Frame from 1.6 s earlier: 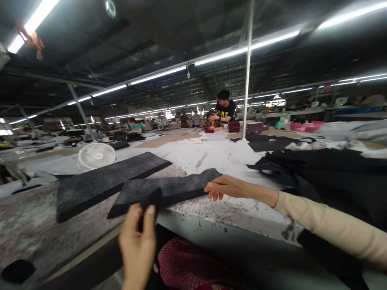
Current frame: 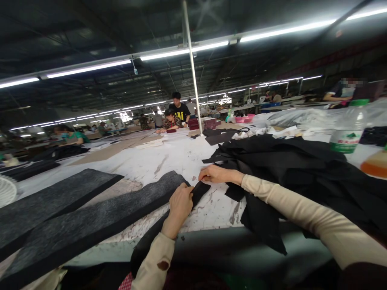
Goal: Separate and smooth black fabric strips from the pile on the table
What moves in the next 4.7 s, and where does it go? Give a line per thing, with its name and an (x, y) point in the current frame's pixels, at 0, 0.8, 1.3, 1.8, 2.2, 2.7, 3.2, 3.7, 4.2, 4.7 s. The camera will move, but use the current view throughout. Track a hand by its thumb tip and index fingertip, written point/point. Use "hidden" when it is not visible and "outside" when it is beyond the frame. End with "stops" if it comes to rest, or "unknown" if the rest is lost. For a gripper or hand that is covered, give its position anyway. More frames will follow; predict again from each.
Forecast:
black fabric strip: (154, 234) (152, 233) (151, 232) (153, 230) (152, 230) (153, 230) (155, 231) (178, 225) (172, 236) (191, 228)
left hand: (190, 194)/(195, 192) (190, 192)/(197, 192) (190, 192)/(198, 188) (191, 190)/(199, 184) (194, 192)/(202, 185) (195, 192)/(201, 185) (197, 185)/(202, 180) (182, 198)/(188, 199) (169, 212)/(178, 211) (185, 194)/(192, 196)
right hand: (204, 180)/(200, 182) (208, 176)/(207, 178) (206, 177)/(199, 178) (205, 178)/(206, 180) (208, 176)/(208, 178) (205, 180)/(201, 178) (204, 173)/(200, 174) (209, 179)/(200, 181) (211, 187)/(193, 189) (208, 173)/(197, 178)

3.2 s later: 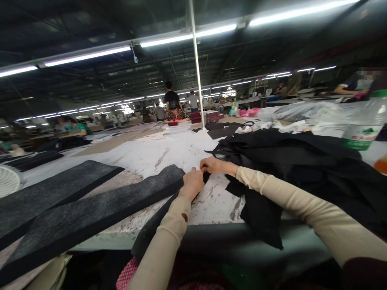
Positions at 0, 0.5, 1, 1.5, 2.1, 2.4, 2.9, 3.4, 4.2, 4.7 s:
black fabric strip: (155, 223) (177, 219) (171, 230) (190, 222) (191, 221) (191, 222) (189, 212) (189, 211) (190, 202) (193, 184)
left hand: (198, 179)/(202, 174) (182, 193)/(188, 193) (168, 206)/(177, 205) (185, 188)/(192, 190) (180, 201)/(188, 201) (179, 203)/(187, 203) (180, 197)/(187, 199) (177, 206)/(181, 208) (174, 216)/(181, 215) (182, 192)/(187, 195)
right hand: (204, 168)/(201, 168) (209, 174)/(201, 175) (211, 182)/(193, 183) (208, 168)/(197, 172) (213, 171)/(197, 177) (207, 177)/(193, 183) (209, 165)/(195, 165) (201, 179)/(191, 178) (209, 186)/(186, 191) (202, 177)/(188, 180)

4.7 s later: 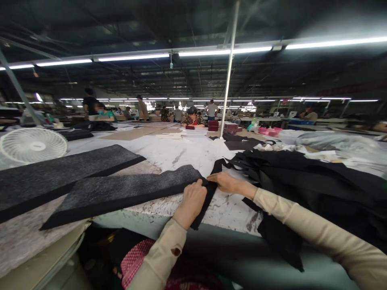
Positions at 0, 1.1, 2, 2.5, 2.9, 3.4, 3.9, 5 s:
black fabric strip: (210, 188) (206, 195) (211, 181) (212, 179) (211, 180) (211, 179) (212, 179) (226, 223)
left hand: (201, 192)/(204, 196) (186, 208)/(190, 207) (185, 213)/(187, 214) (184, 209)/(187, 212) (183, 209)/(186, 213) (183, 212)/(184, 216) (180, 213)/(184, 217) (216, 269)/(227, 259)
right hand: (219, 183)/(205, 183) (219, 194)/(198, 194) (215, 200)/(190, 205) (216, 197)/(194, 198) (207, 202)/(188, 199) (212, 205)/(186, 210) (211, 205)/(186, 210) (212, 180)/(211, 175)

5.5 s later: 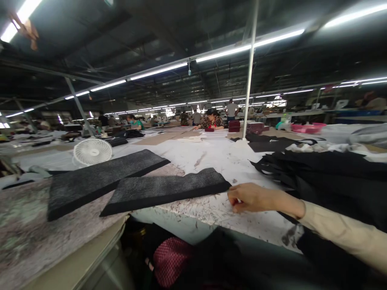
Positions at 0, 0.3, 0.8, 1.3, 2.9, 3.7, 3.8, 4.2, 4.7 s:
black fabric strip: hidden hidden (163, 190) (160, 192) outside (167, 222) (173, 224) (185, 221) (190, 216)
right hand: (237, 209)/(236, 208) (235, 191)/(231, 192) (225, 182)/(225, 179) (228, 168)/(225, 169) (204, 187)/(199, 188) (232, 196)/(224, 189) (232, 198)/(223, 191) (241, 192)/(235, 189) (244, 185)/(237, 187)

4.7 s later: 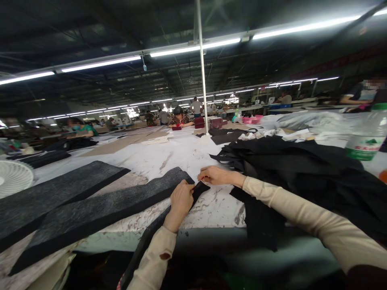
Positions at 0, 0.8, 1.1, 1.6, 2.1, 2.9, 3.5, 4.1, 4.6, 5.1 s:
black fabric strip: (154, 227) (153, 225) (153, 227) (177, 219) (175, 229) (185, 225) (189, 225) (189, 218) (190, 218) (192, 214)
left hand: (191, 190)/(196, 188) (191, 188)/(198, 187) (191, 188)/(198, 190) (184, 193)/(191, 195) (176, 205)/(183, 206) (190, 190)/(193, 193) (183, 203)/(189, 205) (182, 203)/(185, 200) (186, 202)/(189, 204) (185, 204)/(188, 206)
right hand: (205, 179)/(199, 182) (206, 179)/(206, 180) (210, 171)/(205, 173) (211, 180)/(201, 183) (209, 187)/(191, 191) unknown

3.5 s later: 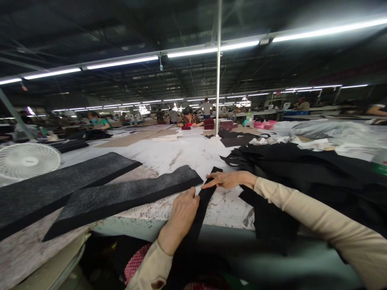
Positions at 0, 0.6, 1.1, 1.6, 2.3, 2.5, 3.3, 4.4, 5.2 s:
black fabric strip: (197, 222) (196, 215) (198, 215) (200, 211) (202, 202) (202, 202) (203, 197) (208, 181) (211, 178)
left hand: (193, 199)/(197, 202) (191, 199)/(194, 197) (195, 199)/(198, 201) (195, 201)/(196, 203) (194, 198)/(197, 197) (191, 199)/(195, 203) (185, 212)/(190, 212) (184, 209)/(187, 211) (176, 213)/(177, 216)
right hand: (222, 184)/(203, 187) (226, 178)/(208, 179) (220, 183)/(203, 184) (223, 189)/(200, 192) (218, 181)/(202, 181) (220, 186)/(201, 187) (222, 191)/(197, 197) (212, 192)/(193, 199) (209, 201)/(186, 206)

